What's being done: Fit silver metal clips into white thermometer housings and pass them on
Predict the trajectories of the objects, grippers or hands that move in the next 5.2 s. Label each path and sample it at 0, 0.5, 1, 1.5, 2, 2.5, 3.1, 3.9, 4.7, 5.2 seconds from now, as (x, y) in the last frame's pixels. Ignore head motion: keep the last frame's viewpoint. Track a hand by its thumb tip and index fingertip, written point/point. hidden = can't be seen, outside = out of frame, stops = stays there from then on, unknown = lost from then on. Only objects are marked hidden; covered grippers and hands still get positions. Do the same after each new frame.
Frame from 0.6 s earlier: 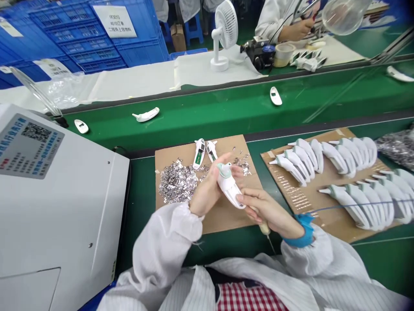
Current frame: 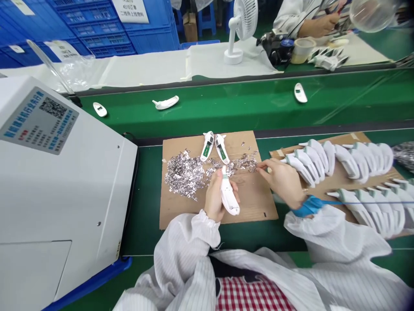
white thermometer housing: (228, 194) (238, 193) (232, 194) (196, 205) (204, 201) (216, 202) (228, 204) (229, 205) (244, 185) hidden
white thermometer housing: (166, 103) (166, 103) (166, 103) (166, 103) (166, 103) (166, 103) (166, 103) (166, 103) (166, 103) (254, 92)
awl with pale wooden handle: (266, 208) (262, 195) (256, 199) (234, 191) (217, 184) (218, 189) (222, 197) (233, 197) (284, 221) hidden
left hand: (222, 167)/(229, 169) (227, 166)/(232, 164) (223, 169)/(229, 168) (182, 185)/(193, 186) (191, 180)/(199, 178) unknown
right hand: (258, 169)/(257, 171) (245, 189)/(241, 189) (239, 197)/(234, 197) (210, 180)/(210, 181) (206, 189)/(208, 191) (207, 197)/(208, 199) (248, 158)/(250, 189) (260, 158)/(262, 190) (256, 182)/(258, 189) unknown

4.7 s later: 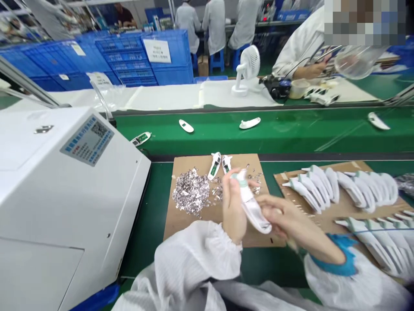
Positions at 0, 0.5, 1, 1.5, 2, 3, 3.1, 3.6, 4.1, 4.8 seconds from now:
white thermometer housing: (250, 124) (260, 120) (254, 135) (261, 147) (223, 192) (222, 215) (222, 215) (218, 212) (189, 237) (189, 234)
white thermometer housing: (140, 139) (140, 139) (140, 139) (140, 139) (140, 139) (140, 139) (140, 139) (140, 139) (199, 143) (190, 164)
awl with pale wooden handle: (292, 244) hidden hidden hidden hidden (246, 208) (245, 211) (246, 217) hidden hidden
left hand: (238, 182)/(246, 176) (256, 124)/(247, 115) (247, 124)/(251, 123) (261, 127)/(266, 120) (221, 170)/(220, 167) (214, 184)/(217, 184) (213, 183)/(217, 184) (211, 184)/(215, 186) (189, 209)/(197, 207) (189, 210)/(197, 208)

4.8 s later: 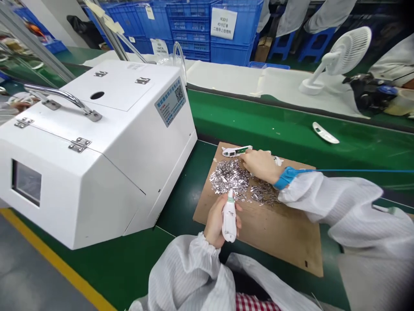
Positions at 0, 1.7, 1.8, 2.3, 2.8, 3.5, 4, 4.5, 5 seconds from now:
white thermometer housing: (229, 218) (260, 219) (262, 225) (263, 223) (262, 223) (266, 221) (364, 274) (379, 280) (401, 291)
white thermometer housing: (235, 151) (238, 149) (238, 149) (238, 149) (238, 149) (238, 149) (238, 149) (238, 149) (264, 177)
awl with pale wooden handle: hidden (330, 224) (310, 225) (292, 217) (292, 217) (355, 228) hidden hidden hidden
left hand: (228, 195)/(234, 196) (257, 196)/(265, 205) (257, 199)/(264, 210) (258, 200)/(265, 212) (256, 202)/(261, 211) (260, 194)/(264, 199) (303, 216)/(298, 213) (253, 164)/(256, 162) (256, 169)/(269, 174)
right hand: (243, 157)/(243, 158) (403, 190)/(366, 218) (411, 200)/(368, 231) (358, 194)/(327, 218) (347, 192)/(324, 219) (368, 188)/(350, 211) (374, 289)/(380, 301) unknown

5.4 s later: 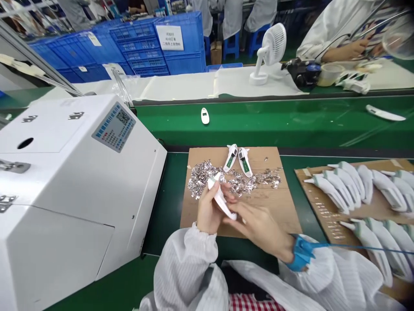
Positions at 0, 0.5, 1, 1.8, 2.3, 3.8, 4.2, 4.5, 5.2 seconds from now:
white thermometer housing: (221, 198) (219, 203) (232, 208) (248, 205) (248, 206) (230, 206) (234, 207) (241, 211) (240, 213)
awl with pale wooden handle: hidden hidden hidden (277, 202) hidden hidden hidden (242, 205) (247, 206)
left hand: (217, 180)/(221, 178) (215, 185)/(225, 184) (239, 191)/(237, 190) (243, 180)/(244, 184) (243, 181)/(242, 182) (221, 184)/(225, 185) (226, 189)/(233, 188) (231, 196)/(234, 193) (232, 194)/(234, 194)
right hand: (232, 216)/(228, 208) (260, 189)/(259, 188) (263, 188)/(261, 190) (256, 199)/(254, 200) (255, 208)/(246, 206) (228, 203)/(227, 204) (234, 194)/(232, 198) (280, 174)/(283, 204) (274, 173)/(275, 205)

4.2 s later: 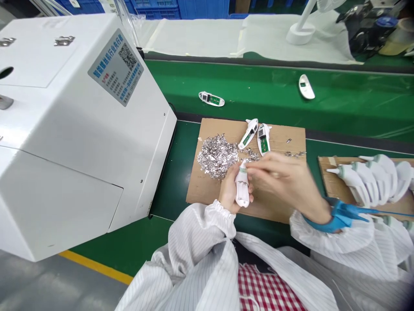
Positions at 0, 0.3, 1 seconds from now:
white thermometer housing: (242, 185) (248, 190) (248, 191)
left hand: (239, 165)/(245, 166) (242, 173)/(245, 171) (244, 171)/(245, 172)
right hand: (254, 170)/(250, 175) (368, 145)/(330, 188) (347, 145)/(320, 188)

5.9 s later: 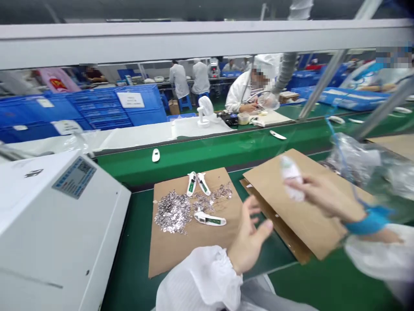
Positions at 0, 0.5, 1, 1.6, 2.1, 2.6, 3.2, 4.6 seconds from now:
white thermometer housing: (292, 178) (300, 171) (308, 164) stops
white thermometer housing with green batteries: (191, 184) (191, 184) (193, 181) (178, 208) (198, 216) (177, 174) (223, 162) (183, 145)
awl with pale wooden handle: hidden hidden hidden hidden (214, 206) (249, 209) (262, 210) hidden
small silver metal clip: hidden hidden hidden hidden (197, 208) (232, 205) (243, 205) hidden
left hand: (273, 220)/(263, 204) (172, 177)/(175, 177) (198, 179)/(195, 173) (179, 195)/(184, 192) (189, 197)/(196, 191) (182, 173)/(178, 166) (229, 165)/(214, 146) (189, 145)/(185, 141)

